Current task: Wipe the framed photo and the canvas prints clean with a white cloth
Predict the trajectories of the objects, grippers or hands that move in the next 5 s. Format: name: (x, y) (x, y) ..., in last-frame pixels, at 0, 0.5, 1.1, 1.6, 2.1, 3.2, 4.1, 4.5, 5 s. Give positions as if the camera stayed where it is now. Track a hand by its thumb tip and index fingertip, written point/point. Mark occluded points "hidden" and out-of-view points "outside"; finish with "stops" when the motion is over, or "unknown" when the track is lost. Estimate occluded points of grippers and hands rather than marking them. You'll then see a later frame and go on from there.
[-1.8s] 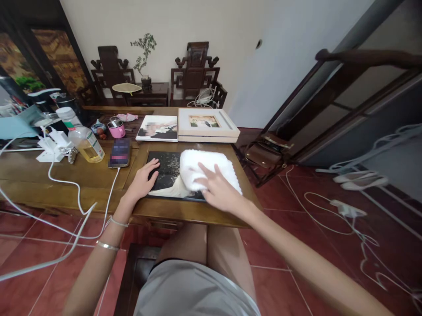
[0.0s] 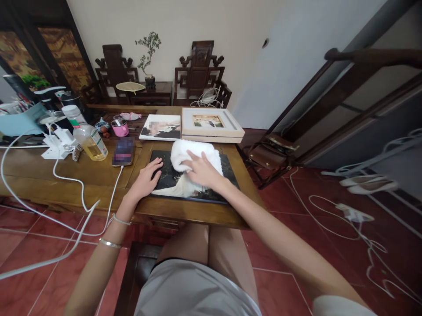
white cloth: (196, 158) (195, 179) (189, 157) (188, 172) (196, 170) (170, 150) (224, 183) (217, 162) (225, 175)
right hand: (189, 171)/(179, 164) (191, 204)/(176, 196) (182, 170)/(172, 163) (183, 194)/(170, 186) (187, 190)/(175, 182) (166, 160)/(154, 158) (232, 211)/(212, 208) (220, 177)/(206, 175) (228, 198)/(213, 195)

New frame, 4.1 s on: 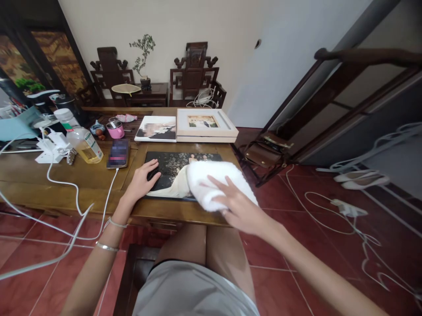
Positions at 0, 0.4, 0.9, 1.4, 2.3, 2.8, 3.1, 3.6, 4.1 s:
white cloth: (219, 183) (212, 162) (220, 175) (215, 164) (216, 177) (212, 167) (208, 198) (201, 153) (198, 182)
right hand: (227, 211)/(208, 209) (215, 177)/(201, 175) (223, 197)/(209, 195) (220, 182)/(206, 181) (219, 200)/(203, 197) (207, 183)/(194, 178) (212, 229)/(193, 225) (193, 164)/(184, 159) (197, 207)/(180, 201)

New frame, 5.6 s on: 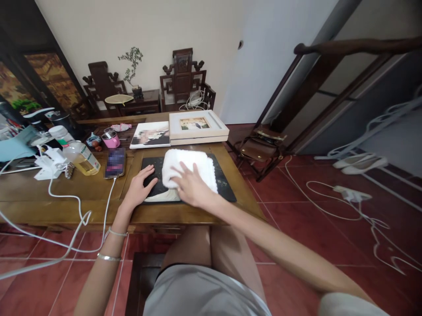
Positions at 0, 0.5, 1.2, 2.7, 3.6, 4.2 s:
white cloth: (189, 169) (191, 159) (190, 196) (173, 156) (210, 195) (208, 154)
right hand: (179, 189)/(169, 182) (185, 172)/(175, 166) (198, 225)/(182, 226) (166, 164)/(156, 161) (214, 224)/(196, 222) (204, 164)/(195, 160)

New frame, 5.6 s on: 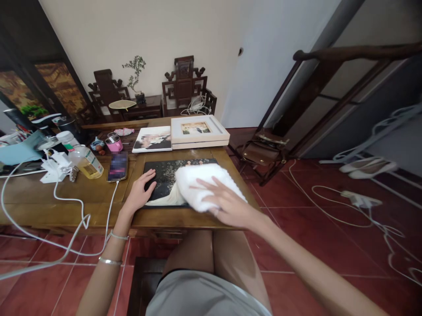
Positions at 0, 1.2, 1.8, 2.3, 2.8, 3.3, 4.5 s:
white cloth: (207, 186) (198, 158) (194, 205) (185, 161) (182, 199) (179, 164) (176, 204)
left hand: (156, 182)/(158, 174) (157, 182)/(159, 175) (157, 182)/(159, 175) (156, 181)/(158, 174) (154, 181)/(158, 173) (153, 180)/(158, 173) (140, 173)/(149, 164)
right hand: (214, 209)/(199, 210) (192, 167)/(184, 163) (194, 239)/(181, 237) (175, 168)/(169, 163) (185, 229)/(171, 225) (169, 171)/(163, 166) (177, 235)/(163, 233)

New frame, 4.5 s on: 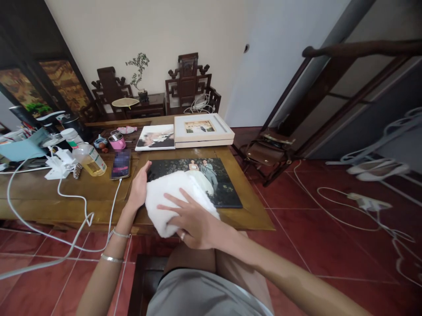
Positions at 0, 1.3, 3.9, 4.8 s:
white cloth: (179, 202) (219, 158) hidden (217, 176)
left hand: (143, 171)/(152, 162) (160, 180)/(162, 173) (153, 173)/(157, 177) (160, 182)/(159, 173)
right hand: (180, 233)/(166, 231) (214, 169)/(206, 167) unknown

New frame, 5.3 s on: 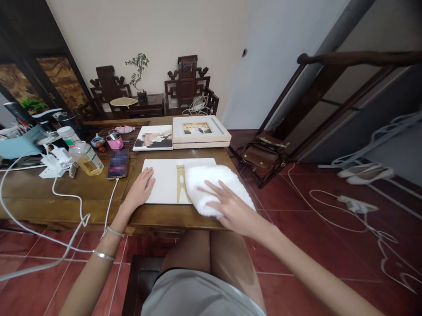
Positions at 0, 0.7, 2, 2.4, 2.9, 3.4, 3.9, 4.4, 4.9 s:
white cloth: (216, 188) (208, 164) (222, 202) (204, 157) (227, 209) (196, 160) (195, 198) (184, 169) (188, 171)
right hand: (222, 211)/(204, 209) (204, 179)/(195, 176) (236, 228)/(220, 230) (197, 166)/(192, 164) (243, 236)/(222, 234) (185, 169)/(178, 166) (199, 223)/(180, 217) (177, 188)/(167, 181) (192, 187)/(173, 182)

